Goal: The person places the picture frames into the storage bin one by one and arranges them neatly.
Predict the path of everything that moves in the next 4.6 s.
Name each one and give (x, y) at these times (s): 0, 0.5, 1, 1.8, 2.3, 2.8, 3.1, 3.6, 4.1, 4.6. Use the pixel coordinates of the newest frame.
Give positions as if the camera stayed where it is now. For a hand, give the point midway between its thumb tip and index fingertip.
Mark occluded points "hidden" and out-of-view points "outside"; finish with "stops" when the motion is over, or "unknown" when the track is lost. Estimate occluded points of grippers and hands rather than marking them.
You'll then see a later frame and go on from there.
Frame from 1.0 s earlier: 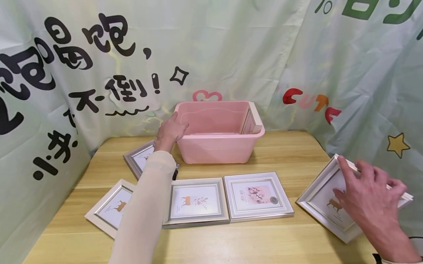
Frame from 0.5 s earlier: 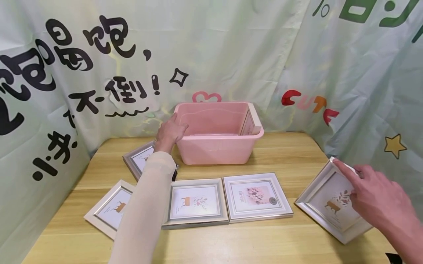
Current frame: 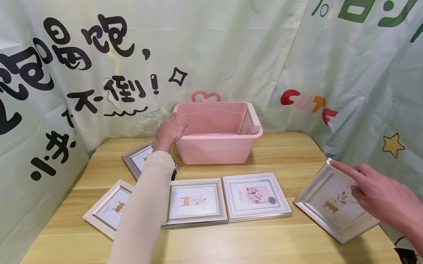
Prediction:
white picture frame with deer print: (339, 202) (336, 202) (330, 188) (318, 158) (310, 144) (305, 130) (302, 122) (294, 113) (281, 103) (269, 97)
right hand: (347, 175) (337, 177) (338, 160) (332, 126) (327, 112) (325, 95) (323, 88) (314, 79) (302, 67) (291, 62)

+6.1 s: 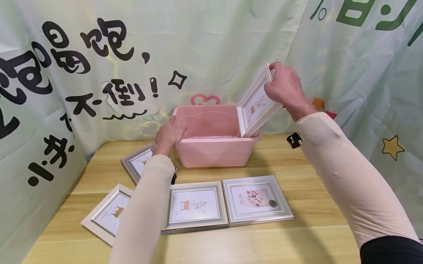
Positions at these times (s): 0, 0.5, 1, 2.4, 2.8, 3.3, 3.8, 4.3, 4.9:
white picture frame with deer print: (260, 102) (254, 107) (249, 112) (243, 123) (242, 125) (241, 126) stops
right hand: (275, 73) (267, 79) (259, 87) (253, 101) (251, 103) (250, 105) (249, 108) (248, 110) (247, 118)

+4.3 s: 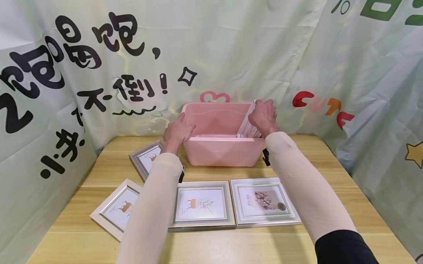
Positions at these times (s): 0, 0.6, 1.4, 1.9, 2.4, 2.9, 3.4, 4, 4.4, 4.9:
right hand: (259, 109) (258, 117) (252, 107) (248, 109) (251, 116) (260, 126) (270, 134) (273, 154) (270, 167) (270, 179)

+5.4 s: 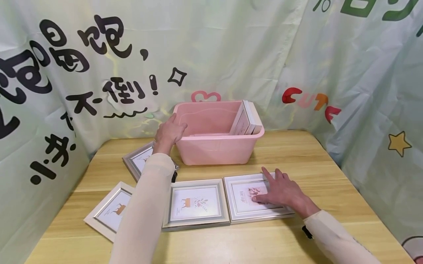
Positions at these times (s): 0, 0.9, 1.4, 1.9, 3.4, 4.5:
white picture frame with pink flower print: (258, 196) (259, 197) (258, 195) (263, 190) (275, 182) (272, 179)
right hand: (262, 183) (263, 187) (264, 184) (268, 179) (283, 163) (279, 154)

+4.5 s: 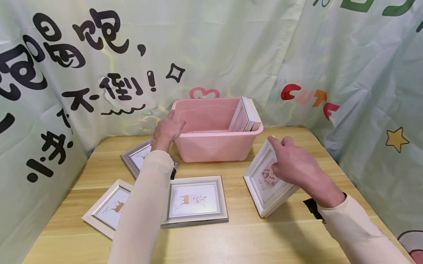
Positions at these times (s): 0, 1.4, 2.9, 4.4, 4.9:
white picture frame with pink flower print: (272, 176) (264, 150) (255, 106) (250, 93) (248, 98)
right hand: (278, 151) (268, 119) (267, 70) (264, 59) (260, 66)

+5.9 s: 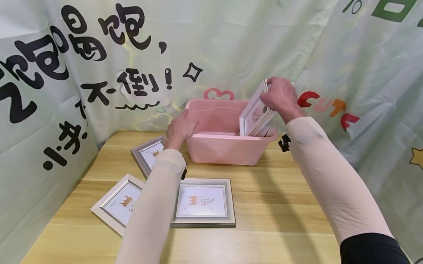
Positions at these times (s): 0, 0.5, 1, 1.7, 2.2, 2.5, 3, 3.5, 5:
white picture frame with pink flower print: (258, 113) (255, 117) (251, 121) (247, 123) stops
right hand: (271, 88) (267, 94) (262, 100) (259, 106) (258, 111) (258, 113) (254, 109) (238, 112) (218, 147)

